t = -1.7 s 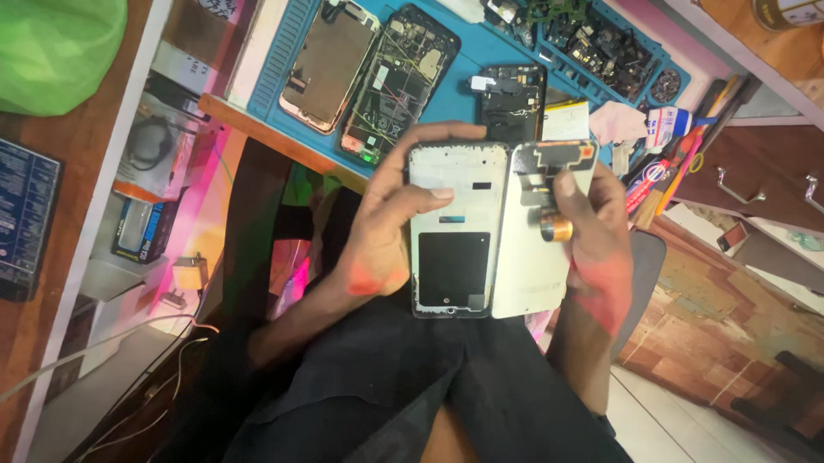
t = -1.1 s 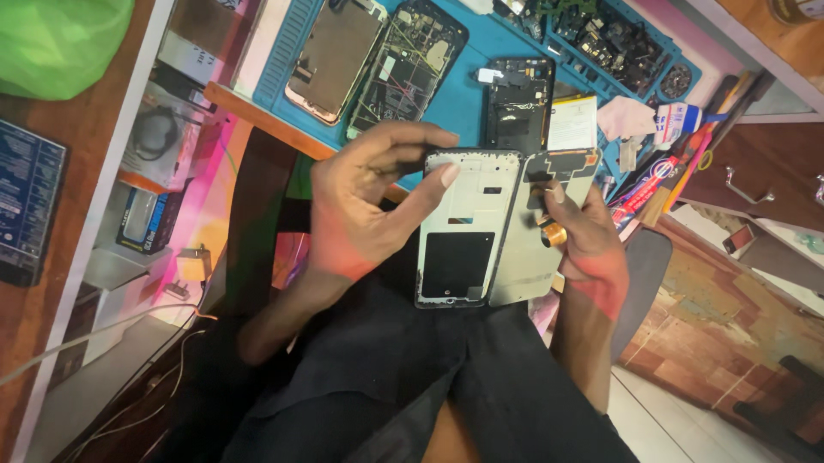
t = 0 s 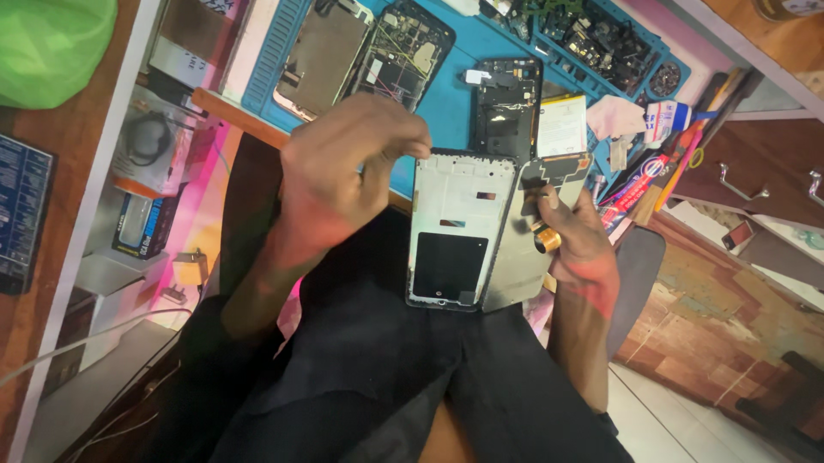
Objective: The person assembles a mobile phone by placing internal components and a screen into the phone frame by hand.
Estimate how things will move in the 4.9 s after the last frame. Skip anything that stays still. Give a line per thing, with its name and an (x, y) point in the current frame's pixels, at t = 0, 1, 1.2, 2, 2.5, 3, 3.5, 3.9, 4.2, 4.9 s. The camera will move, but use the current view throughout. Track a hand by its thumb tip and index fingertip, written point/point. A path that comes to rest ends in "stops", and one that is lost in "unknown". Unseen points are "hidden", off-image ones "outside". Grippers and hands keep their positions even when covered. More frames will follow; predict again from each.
phone frame with motherboard: (460, 230) (419, 265) (423, 262) (432, 233) (423, 224) (434, 221) (443, 219) (457, 181) (467, 166) (462, 180)
phone screen panel with orange flex cable: (530, 233) (484, 253) (486, 254) (504, 225) (578, 210) (565, 168) (525, 149) (523, 148) (533, 150) (564, 150)
left hand: (399, 132)/(414, 131) (661, 159)/(673, 144) (662, 121)/(686, 84) (465, 185)/(477, 138) (443, 164)/(439, 132) (465, 173)/(461, 133) (456, 184)/(478, 127) (472, 138)/(481, 71) (485, 135)/(472, 44) (494, 154)/(488, 65)
right hand: (545, 202)/(547, 177) (507, 245)/(477, 206) (507, 242)/(487, 208) (511, 184)/(497, 172) (608, 168)/(602, 156) (599, 136)/(591, 126) (567, 152)/(581, 140) (566, 147)/(583, 143) (590, 149)/(614, 136) (525, 98)/(535, 96)

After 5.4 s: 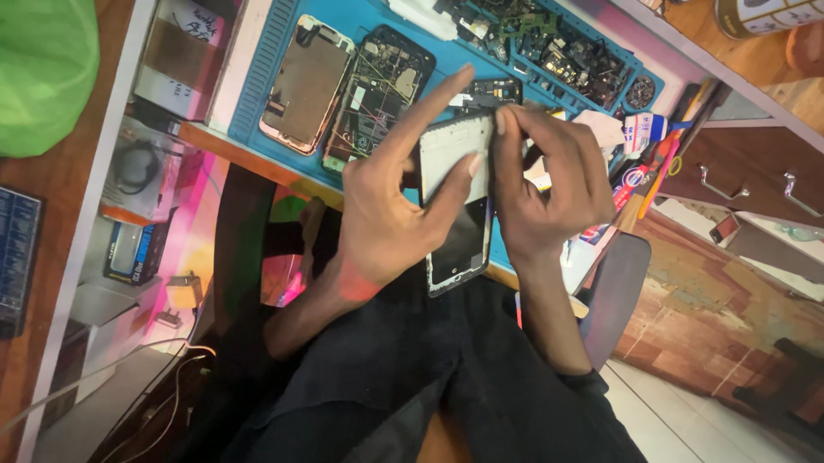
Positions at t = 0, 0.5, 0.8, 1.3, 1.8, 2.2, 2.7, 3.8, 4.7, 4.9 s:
phone frame with motherboard: (457, 199) (460, 205) (462, 178) (473, 126) (484, 135) (481, 144) (492, 135) (439, 99) (488, 115) (486, 118)
phone screen panel with orange flex cable: (533, 165) (533, 165) (533, 165) (533, 165) (533, 165) (533, 165) (533, 165) (503, 174) hidden hidden
left hand: (475, 160)/(457, 83) (474, 159)/(456, 80) (462, 125)/(418, 33) (437, 91)/(408, 24) (435, 102)/(396, 32) (451, 122)/(405, 51) (440, 106)/(401, 41) (385, 95)/(344, 50) (521, 199)/(521, 168) (519, 191)/(517, 166)
right hand: (506, 113)/(518, 110) (523, 114)/(516, 121) (635, 123)/(618, 124) (786, 208)/(794, 203) (683, 181)/(674, 178) (564, 186)/(571, 181) (602, 185)/(597, 194) (558, 164)/(581, 143) (553, 175)/(577, 137) (548, 177)/(570, 136)

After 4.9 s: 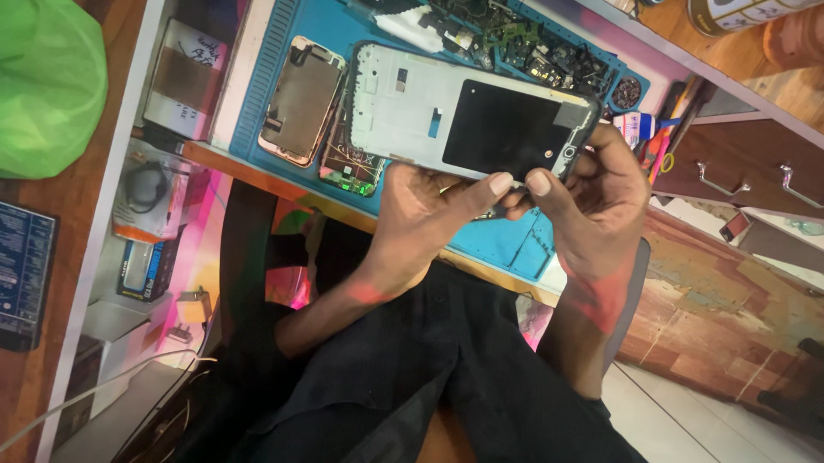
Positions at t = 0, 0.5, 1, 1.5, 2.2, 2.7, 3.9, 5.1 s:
phone frame with motherboard: (469, 118) (467, 116) (465, 118) (465, 123) (457, 119) (475, 124) (514, 204) (493, 198)
left hand: (503, 186)/(500, 163) (496, 189)/(497, 169) (487, 190)/(487, 169) (488, 192)/(487, 176) (483, 190)/(489, 163) (501, 202)/(507, 163) (398, 120)/(416, 99) (497, 156)/(521, 123)
right hand: (533, 173)/(553, 131) (522, 179)/(600, 81) (511, 188)/(572, 76) (513, 194)/(567, 105) (559, 153)/(561, 105) (527, 177)/(566, 90) (594, 188)/(564, 133) (535, 194)/(516, 160)

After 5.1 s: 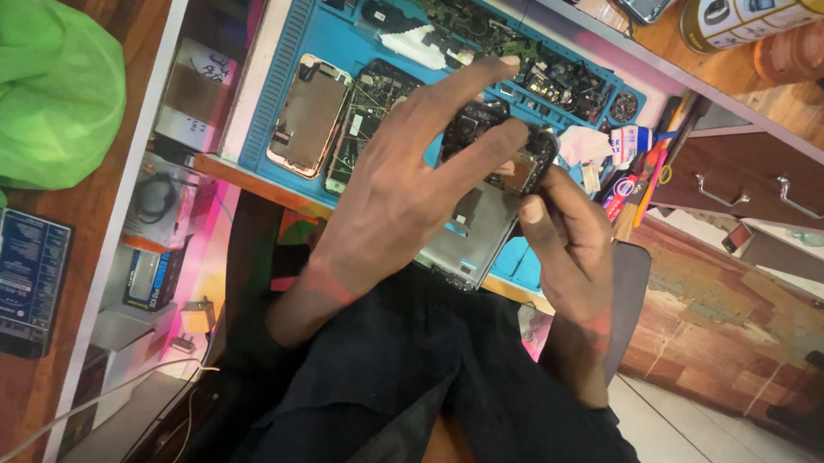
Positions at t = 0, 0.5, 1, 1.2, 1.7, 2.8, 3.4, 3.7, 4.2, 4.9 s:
phone frame with motherboard: (485, 206) (473, 217) (501, 212) (498, 213) (506, 207) (492, 193) (503, 203) (482, 211) (480, 213) (503, 207)
left hand: (488, 166)/(509, 135) (462, 166)/(496, 133) (492, 200)/(507, 149) (495, 196)/(495, 154) (523, 193)/(515, 130) (505, 189)/(492, 137) (508, 184)/(490, 120) (506, 198)/(462, 93) (497, 179)/(473, 75) (473, 184)/(476, 122)
right hand: (526, 202)/(508, 170) (514, 201)/(513, 165) (551, 204)/(545, 180) (549, 203)/(550, 175) (558, 188)/(555, 165) (535, 190)/(523, 164) (554, 179)/(538, 149) (538, 188)/(533, 160) (529, 195)/(528, 160) (557, 177)/(544, 156)

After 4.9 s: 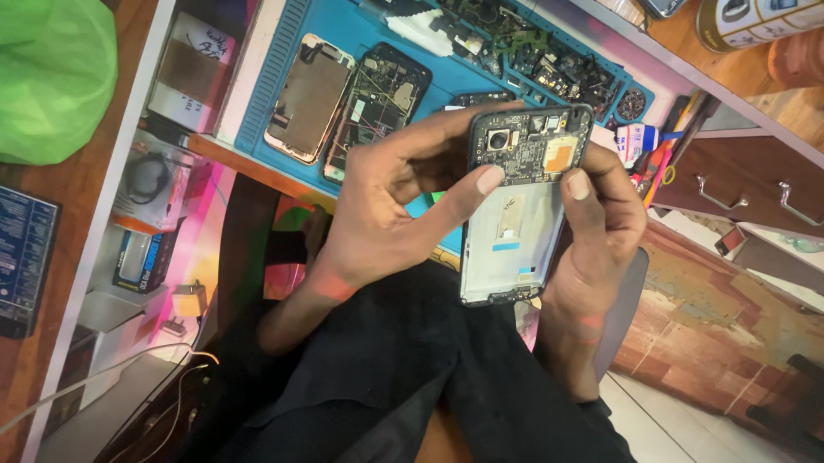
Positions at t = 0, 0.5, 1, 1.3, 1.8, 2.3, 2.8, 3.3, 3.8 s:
phone frame with motherboard: (519, 206) (516, 206) (513, 202) (513, 203) (508, 203) (499, 204) (492, 197) stops
left hand: (493, 182)/(499, 117) (481, 154)/(500, 106) (474, 155)/(480, 124) (476, 161)/(481, 137) (471, 157)/(474, 137) (471, 160)/(464, 149) (465, 153)/(454, 149) (464, 150)/(464, 149) (466, 149)/(465, 151)
right hand: (575, 178)/(562, 156) (570, 173)/(562, 152) (568, 179)/(558, 161) (568, 176)/(557, 158) (561, 173)/(552, 157) (546, 163)/(531, 146) (541, 164)/(535, 142) stops

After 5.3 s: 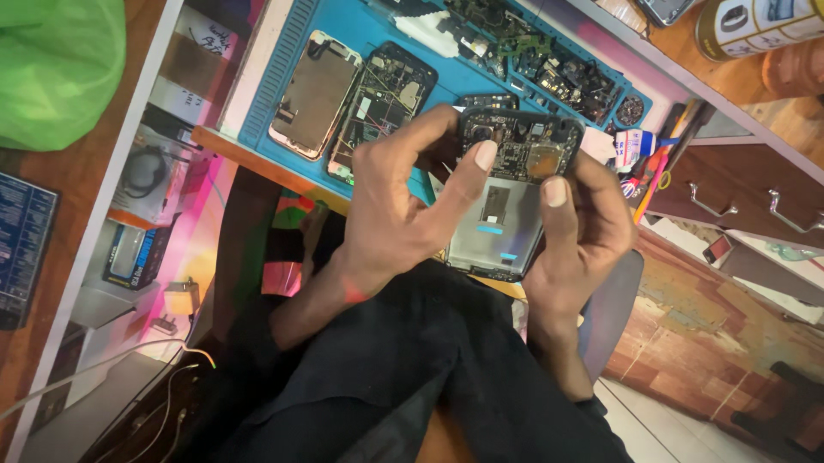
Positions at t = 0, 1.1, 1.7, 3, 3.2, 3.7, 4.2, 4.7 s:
phone frame with motherboard: (509, 195) (499, 191) (492, 215) (489, 210) stops
left hand: (491, 149)/(455, 166) (468, 149)/(456, 152) (458, 156)/(473, 134) (467, 158)/(472, 137) (475, 161)/(475, 136) (489, 167)/(478, 129) (476, 162)/(473, 128) (496, 167)/(471, 137)
right hand: (555, 184)/(561, 160) (538, 195)/(562, 155) (543, 184)/(540, 153) (541, 177)/(537, 150) (539, 176)/(538, 148) (540, 181)/(531, 148) (550, 178)/(541, 142) (542, 174)/(533, 142)

